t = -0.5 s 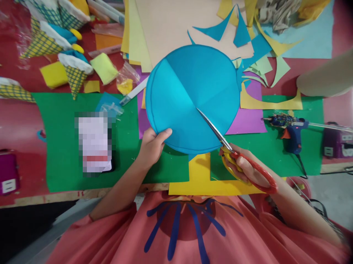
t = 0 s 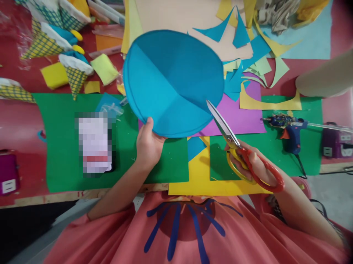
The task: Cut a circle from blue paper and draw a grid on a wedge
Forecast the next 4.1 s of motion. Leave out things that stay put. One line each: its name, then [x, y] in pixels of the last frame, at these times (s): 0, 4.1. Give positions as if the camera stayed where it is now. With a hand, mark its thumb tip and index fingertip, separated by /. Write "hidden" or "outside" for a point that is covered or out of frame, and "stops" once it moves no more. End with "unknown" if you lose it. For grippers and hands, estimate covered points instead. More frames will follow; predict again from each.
scissors with red and yellow handles: [234, 144] [226, 150]
left hand: [157, 115]/[160, 115] [176, 119]/[182, 121]
right hand: [252, 151]/[224, 150] [233, 158]/[235, 171]

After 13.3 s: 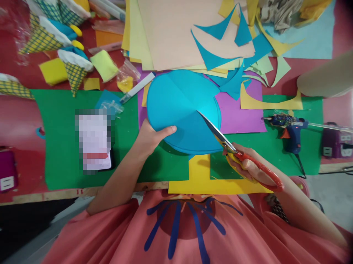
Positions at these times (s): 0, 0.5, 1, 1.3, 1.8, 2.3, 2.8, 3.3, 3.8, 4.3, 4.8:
large blue paper circle: [183, 111] [185, 109] [171, 99] [175, 94] [169, 70] [158, 64] [159, 68] stops
blue paper wedge: hidden hidden [215, 114] [215, 114] [213, 114] [208, 122] [213, 99] [193, 123] [196, 122] stops
scissors with red and yellow handles: hidden hidden hidden [226, 53] [228, 60] stops
pink pen: [106, 48] [106, 48] [106, 48] [106, 48] [106, 48] [106, 48] [106, 48] [106, 48] [106, 48] outside [203, 122]
left hand: [177, 126]/[168, 108] [176, 126]/[168, 108] [168, 114]/[158, 101] [165, 111]/[158, 99] [158, 107]/[151, 98] [162, 110]/[162, 99] [159, 109]/[164, 111] [158, 112]/[165, 109] [113, 49]/[111, 39] outside [199, 128]/[201, 120]

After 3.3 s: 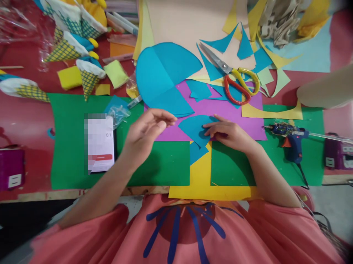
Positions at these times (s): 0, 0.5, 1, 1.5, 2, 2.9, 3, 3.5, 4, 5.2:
blue paper wedge: [196, 129] [199, 128] [199, 128] [199, 128] [199, 128] [199, 128] [199, 128] [199, 128] [203, 132] [205, 133]
pink pen: [117, 58] [117, 58] [100, 7] [206, 128] [211, 128] [213, 139] [213, 139] [226, 121] [229, 119] [240, 114]
translucent pen cap: hidden hidden hidden hidden hidden hidden hidden [176, 117] [139, 112] [139, 112]
left hand: [164, 118]/[170, 116] [125, 60]/[124, 51] [97, 5]/[95, 11] [201, 135]/[204, 126] [196, 134]/[199, 128] [200, 142]/[198, 144] [200, 143]/[198, 146] [179, 119]/[183, 112] [204, 148]/[208, 132] [194, 158]/[205, 145]
right hand: [214, 134]/[210, 140] [218, 135]/[207, 137] [207, 136]/[204, 133] [205, 137]/[201, 135] [212, 124]/[206, 128] [205, 138]/[203, 139] [205, 138]/[203, 140] [230, 111]/[227, 120] [234, 108]/[229, 116] [238, 103]/[228, 110]

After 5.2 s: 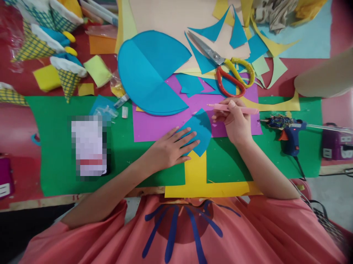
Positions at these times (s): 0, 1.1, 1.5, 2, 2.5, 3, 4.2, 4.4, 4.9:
blue paper wedge: [199, 131] [190, 130] [189, 136] stops
pink pen: [233, 109] [219, 144] [219, 114] [217, 116] [218, 117] [218, 118] [222, 116] [224, 115] [215, 127]
translucent pen cap: [125, 112] [125, 112] [125, 112] [125, 112] [125, 112] [125, 112] [125, 112] [131, 112] [177, 131]
left hand: [189, 156]/[199, 143] [187, 139]/[194, 123] [187, 141]/[197, 130] [190, 143]/[197, 129] [190, 142]/[197, 130] [190, 142]/[197, 128] [145, 108]/[145, 106] [131, 109]/[128, 114] [175, 132]/[171, 131]
right hand: [230, 97]/[221, 105] [205, 145]/[199, 140] [203, 108]/[205, 113] [201, 112]/[209, 119] [202, 114]/[209, 121] [201, 116]/[210, 123] [208, 109]/[210, 115] [210, 109]/[211, 113] [208, 121]/[205, 125]

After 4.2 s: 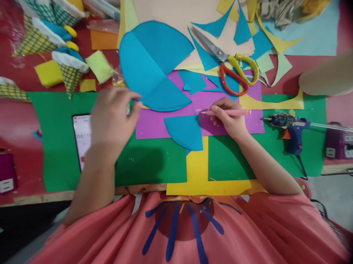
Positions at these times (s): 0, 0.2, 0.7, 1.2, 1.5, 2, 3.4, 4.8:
pink pen: [226, 113] [228, 112] [219, 125] [219, 130] [215, 131] [160, 102] [113, 104] [113, 104]
translucent pen cap: [129, 108] [133, 109] [179, 128] [190, 134] [193, 136] hidden hidden hidden
orange pen: hidden hidden hidden hidden hidden hidden [195, 114] [224, 118]
left hand: [147, 105]/[148, 102] [133, 106]/[130, 110] [177, 130]/[174, 129] [186, 134]/[184, 137] [195, 135]/[191, 141] [144, 114]/[143, 110] [171, 108]/[169, 110] [192, 139]/[197, 127]
right hand: [211, 106]/[213, 112] [213, 106]/[213, 110] [211, 118]/[208, 123] [208, 128]/[207, 129] [208, 129]/[208, 132] [211, 128]/[201, 120] [199, 138]/[193, 126] [207, 115]/[208, 115]

